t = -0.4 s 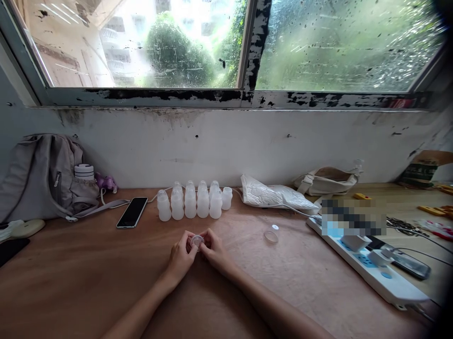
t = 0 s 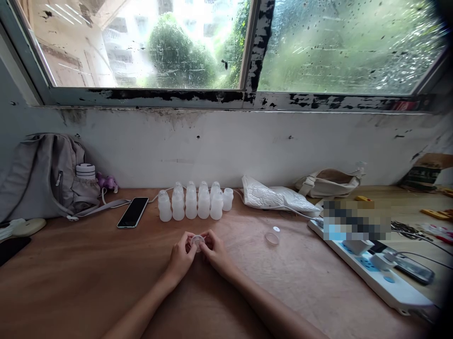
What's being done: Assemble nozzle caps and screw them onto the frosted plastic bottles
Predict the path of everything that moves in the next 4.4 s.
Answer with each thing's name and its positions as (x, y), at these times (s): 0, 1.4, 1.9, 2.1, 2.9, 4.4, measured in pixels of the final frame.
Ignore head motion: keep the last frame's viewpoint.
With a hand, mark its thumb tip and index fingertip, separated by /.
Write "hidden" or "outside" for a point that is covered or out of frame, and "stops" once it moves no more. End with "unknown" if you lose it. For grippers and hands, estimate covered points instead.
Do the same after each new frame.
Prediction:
frosted plastic bottle: (228, 200) (228, 200) (228, 200) (228, 200) (228, 200) (230, 215)
left hand: (196, 243)/(197, 241) (199, 243)/(197, 242) (193, 242)/(191, 238) (193, 245)/(192, 240) (203, 246)/(200, 234) (191, 231)/(191, 231)
right hand: (200, 242)/(199, 241) (201, 244)/(199, 242) (199, 241)/(200, 225) (202, 235)/(199, 231) (204, 232)/(205, 236) (228, 222)/(233, 214)

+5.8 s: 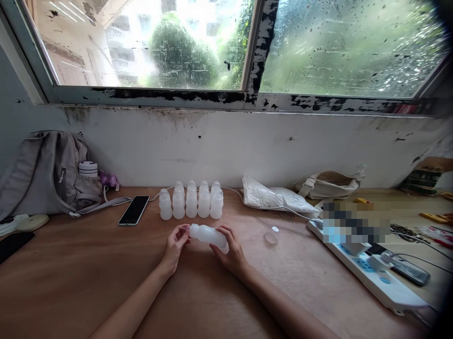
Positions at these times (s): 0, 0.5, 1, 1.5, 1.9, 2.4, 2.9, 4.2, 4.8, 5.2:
translucent nozzle cap with screw collar: (193, 231) (192, 230) (193, 228) (185, 234) (189, 232) (187, 238) (188, 238) (202, 223) (194, 213) (200, 216)
frosted plastic bottle: (211, 237) (211, 238) (209, 238) (199, 252) (200, 263) (202, 269) (199, 262) (207, 251) (199, 237) (200, 239)
clear dome cover: (271, 236) (271, 236) (271, 236) (271, 236) (271, 236) (271, 236) (271, 236) (271, 236) (256, 231) (245, 227)
left hand: (190, 231)/(190, 226) (187, 227)/(188, 222) (191, 226)/(191, 222) (195, 227)/(196, 227) (196, 228)/(196, 225) (200, 239)/(196, 237) (203, 236)/(199, 237) (202, 230)/(209, 234) (197, 226)/(202, 231) (201, 227)/(203, 233)
right hand: (216, 244)/(216, 229) (213, 244)/(215, 229) (215, 229)/(209, 240) (195, 271)/(198, 252) (199, 274)/(192, 267) (199, 283)/(194, 279) (194, 280)/(192, 257) (200, 259)/(195, 257) (252, 220)/(250, 215) (267, 228)/(261, 223)

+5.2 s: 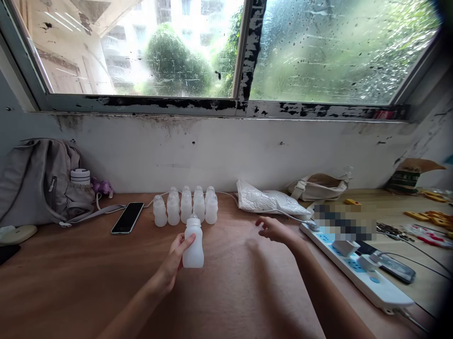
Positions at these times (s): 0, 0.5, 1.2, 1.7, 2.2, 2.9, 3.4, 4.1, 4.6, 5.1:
translucent nozzle cap with screw collar: (193, 222) (215, 240) (215, 240) (214, 239) (222, 254) (228, 272) (232, 249) (217, 223) (225, 196) (222, 191)
frosted plastic bottle: (193, 246) (202, 259) (200, 258) (198, 257) (201, 262) (202, 282) (216, 260) (217, 237) (224, 205) (221, 199)
clear dome cover: (236, 231) (223, 227) (222, 234) (221, 234) (229, 252) (236, 270) (238, 245) (217, 217) (226, 194) (223, 189)
left hand: (194, 233)/(197, 239) (207, 247)/(203, 243) (207, 247)/(202, 243) (206, 246)/(202, 242) (204, 247)/(204, 246) (192, 261)/(202, 273) (211, 260)/(212, 243) (207, 260)/(201, 235) (191, 269)/(192, 249) (175, 245)/(175, 231)
right hand: (261, 231)/(255, 227) (232, 222)/(226, 218) (226, 222)/(230, 235) (225, 225)/(230, 237) (223, 231)/(220, 251) (230, 251)/(225, 271) (228, 229)/(229, 239) (215, 244)/(214, 229) (223, 211)/(227, 203) (219, 208)/(223, 200)

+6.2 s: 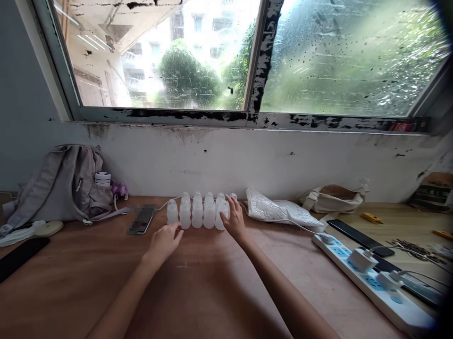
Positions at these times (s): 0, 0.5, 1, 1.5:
frosted plastic bottle with cap: (222, 217) (228, 222) (208, 245) (215, 250)
left hand: (180, 231)/(181, 229) (199, 243)/(201, 235) (218, 257)/(209, 242) (228, 266)/(217, 260)
right hand: (223, 212)/(225, 197) (229, 215)/(232, 206) (210, 226)/(214, 230) (218, 223)/(232, 239)

